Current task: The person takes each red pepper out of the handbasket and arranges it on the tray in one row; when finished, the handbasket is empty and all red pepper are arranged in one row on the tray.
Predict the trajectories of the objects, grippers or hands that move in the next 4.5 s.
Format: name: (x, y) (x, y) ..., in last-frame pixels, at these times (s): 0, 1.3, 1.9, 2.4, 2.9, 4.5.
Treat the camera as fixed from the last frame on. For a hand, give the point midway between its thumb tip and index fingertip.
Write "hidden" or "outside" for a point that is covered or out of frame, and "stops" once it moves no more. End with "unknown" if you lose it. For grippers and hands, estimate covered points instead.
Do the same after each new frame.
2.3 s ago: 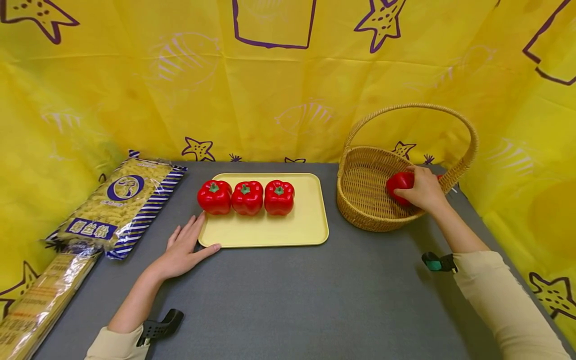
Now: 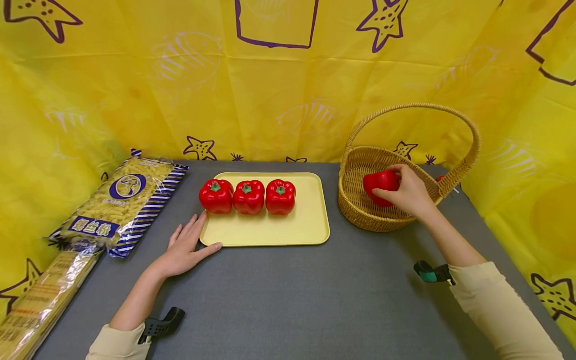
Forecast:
red bell pepper: (382, 187) (356, 184) (331, 187) (320, 191) (316, 195) (312, 197)
right hand: (382, 180) (358, 178) (333, 183) (320, 191) (315, 195) (311, 199)

